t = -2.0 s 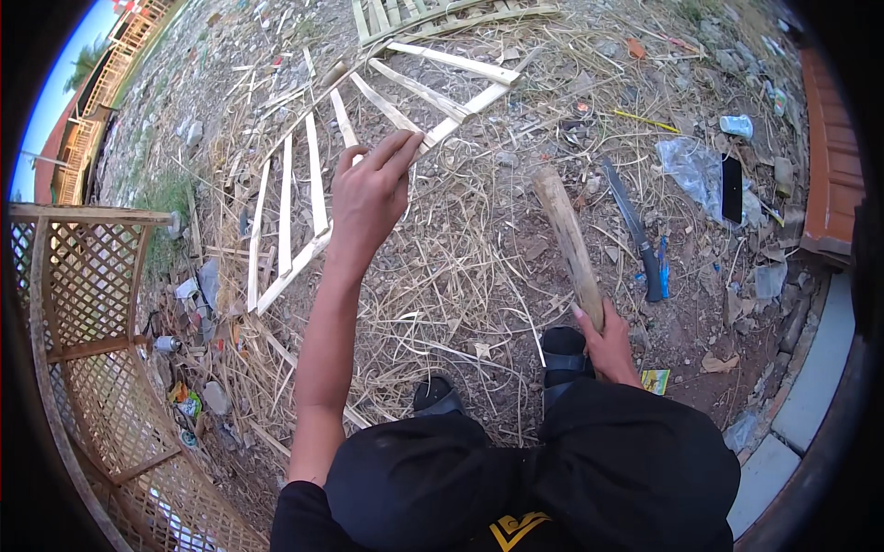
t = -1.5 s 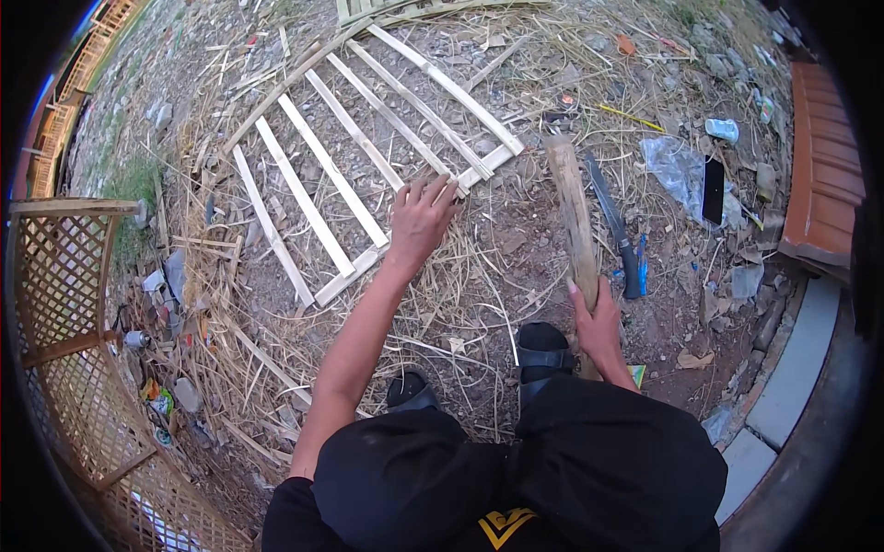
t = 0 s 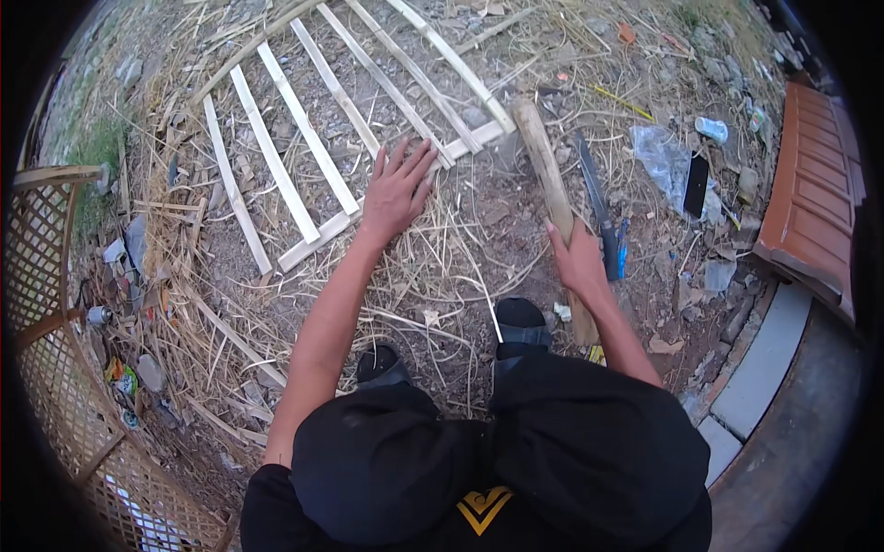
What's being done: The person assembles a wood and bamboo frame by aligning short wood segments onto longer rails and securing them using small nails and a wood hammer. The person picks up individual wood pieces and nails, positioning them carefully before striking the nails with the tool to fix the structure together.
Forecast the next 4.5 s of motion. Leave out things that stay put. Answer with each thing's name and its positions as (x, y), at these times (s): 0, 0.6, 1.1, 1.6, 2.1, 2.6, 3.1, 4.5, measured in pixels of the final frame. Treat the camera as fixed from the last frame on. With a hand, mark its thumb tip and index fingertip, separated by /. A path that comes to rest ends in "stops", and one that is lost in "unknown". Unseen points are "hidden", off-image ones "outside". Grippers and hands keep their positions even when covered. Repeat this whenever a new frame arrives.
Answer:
thick bamboo stick mallet: (561, 218) (577, 235) (559, 235) (557, 236) (553, 233) stops
right hand: (556, 219)/(571, 219) (566, 247)/(574, 255) (553, 256)/(561, 264) (550, 258)/(564, 259) (552, 260)/(573, 257) (585, 232)/(591, 234) (671, 179)/(673, 178) (692, 165)/(695, 162)

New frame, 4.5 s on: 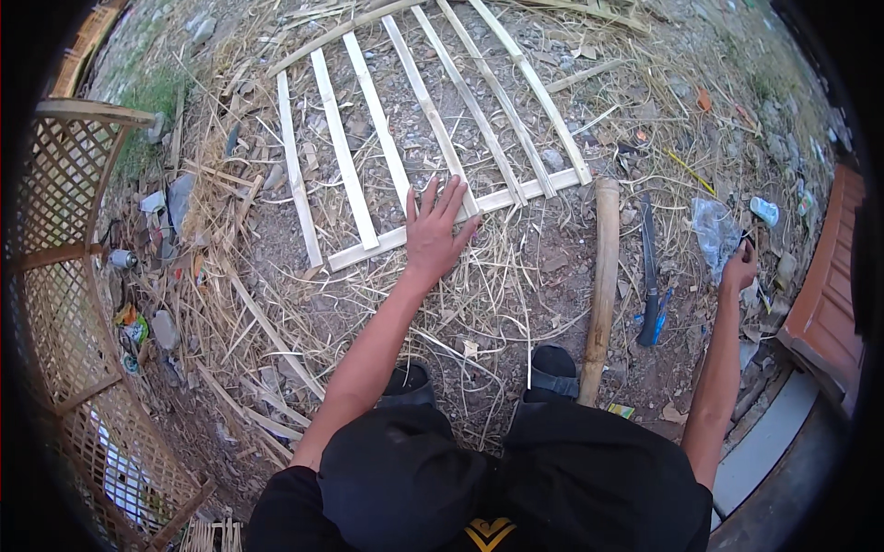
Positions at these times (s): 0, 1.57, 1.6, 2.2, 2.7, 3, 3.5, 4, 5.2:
small nail: hidden (497, 203) (496, 203) (496, 199) (492, 199) (487, 200) stops
left hand: (477, 220)/(464, 184) (489, 217)/(478, 184) (489, 217)/(478, 184) (490, 217)/(477, 180) (490, 216)/(474, 175) (488, 216)/(476, 177) (479, 209)/(478, 200) stops
right hand: (741, 244)/(744, 242) (500, 206)/(498, 199) (500, 207)/(498, 199) (500, 205)/(498, 196) (498, 205)/(496, 195) (496, 205)/(490, 195) (490, 210)/(485, 200) (482, 215)/(480, 202) (599, 303)/(633, 292)

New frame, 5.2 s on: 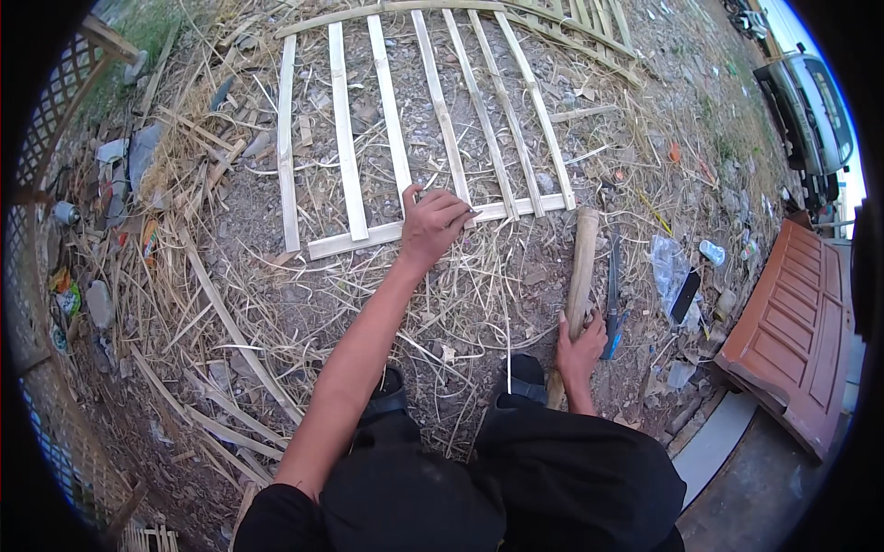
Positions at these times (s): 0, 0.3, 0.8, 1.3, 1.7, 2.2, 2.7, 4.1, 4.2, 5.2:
thick bamboo stick mallet: (576, 306) (576, 303) (561, 301) (532, 307) (530, 295) (517, 297) (536, 285) (554, 280) (528, 287) (536, 289)
left hand: (470, 214)/(466, 212) (469, 212)/(464, 210) (470, 214)/(465, 211) (471, 214)/(466, 211) (470, 213)/(466, 210) (465, 215)/(465, 210) (470, 215)/(465, 212) (475, 222)/(467, 198) (474, 227)/(467, 203) (481, 230)/(444, 164)
right hand: (564, 317)/(595, 310) (559, 323)/(583, 322) (552, 334)/(568, 329) (520, 356)/(546, 329) (524, 346)/(552, 304) (516, 346)/(538, 301) (523, 340)/(552, 299) (535, 335)/(567, 292) (529, 338)/(555, 294) (532, 335)/(557, 290)

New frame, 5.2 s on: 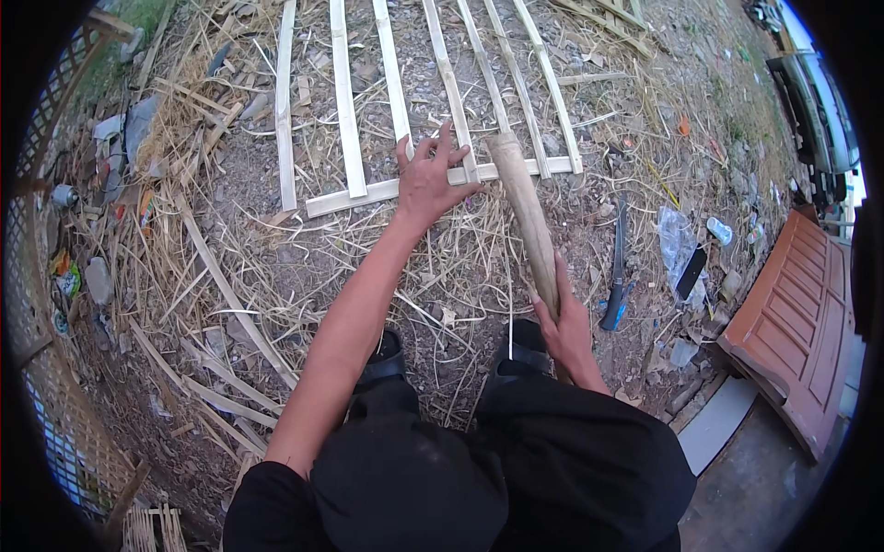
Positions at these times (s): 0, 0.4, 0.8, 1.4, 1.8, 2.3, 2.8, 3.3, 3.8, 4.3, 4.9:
thick bamboo stick mallet: (539, 251) (551, 238) (528, 259) (540, 239) (548, 225) (538, 245) (533, 265) (521, 279) (521, 271) (521, 277) (523, 258)
left hand: (482, 191)/(445, 123) (480, 190)/(445, 123) (476, 199)/(456, 139) (480, 202)/(457, 140) (478, 204)/(453, 139) (478, 198)/(452, 132) (479, 194)/(467, 143) (468, 199)/(455, 146) (469, 198)/(454, 143) stops
right hand: (534, 300)/(560, 254) (544, 294)/(578, 249) (528, 301)/(547, 282) (539, 285)/(556, 271) (541, 278)/(560, 268) (542, 292)/(560, 277) (534, 307)/(553, 304) (522, 321)/(538, 317) (526, 317)/(541, 316) (520, 319)/(531, 316) (532, 302)/(552, 292)

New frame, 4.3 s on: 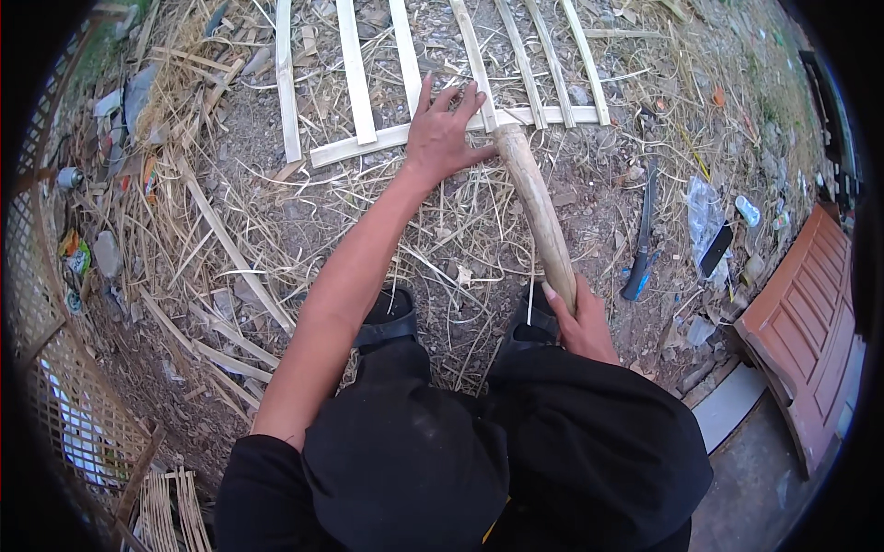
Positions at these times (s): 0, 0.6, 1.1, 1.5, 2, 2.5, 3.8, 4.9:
slatted bamboo frame: (464, 22) (464, 22) (464, 22) (464, 22) (464, 22) (464, 22) (464, 22) (497, 18)
thick bamboo stick mallet: (548, 237) (552, 218) (582, 197) (563, 211) (571, 178) (589, 179) (571, 206) (606, 241)
left hand: (493, 148)/(481, 93) (495, 147)/(483, 87) (501, 155)/(479, 81) (500, 158)/(480, 84) (495, 160)/(473, 88) (497, 162)/(464, 67) (496, 164)/(467, 71) (481, 132)/(483, 93)
right hand: (545, 282)/(557, 280) (559, 265)/(580, 256) (576, 248)/(598, 232) (565, 243)/(585, 232) (573, 226)/(591, 220) (577, 235)/(596, 230) (570, 241)/(591, 236) (587, 276)/(586, 280)

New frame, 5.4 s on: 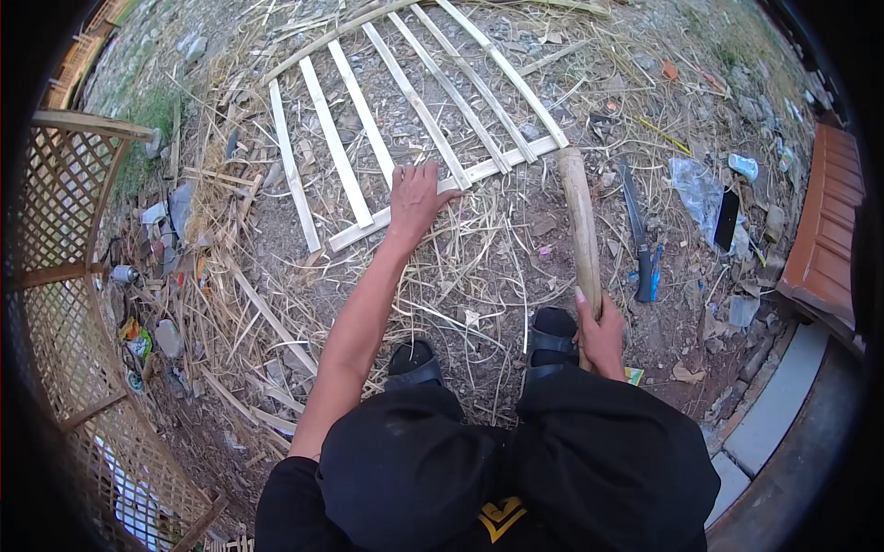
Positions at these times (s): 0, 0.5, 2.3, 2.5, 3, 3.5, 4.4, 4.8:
slatted bamboo frame: (416, 101) (406, 109) (392, 135) (392, 136) (389, 137) (394, 141) (378, 144) (376, 143)
left hand: (460, 194)/(433, 175) (459, 215)/(424, 200) (305, 245)/(306, 250) (301, 248)/(303, 252) (316, 252)/(313, 249) (321, 252)/(302, 238) (325, 255)/(306, 240) (329, 253)/(312, 240)
right hand: (578, 294)/(585, 299) (595, 285)/(614, 277) (547, 174)/(549, 194) (545, 179)/(549, 196) (542, 175)/(554, 188) (443, 259)/(440, 221) (412, 268)/(390, 242) (410, 261)/(388, 239)

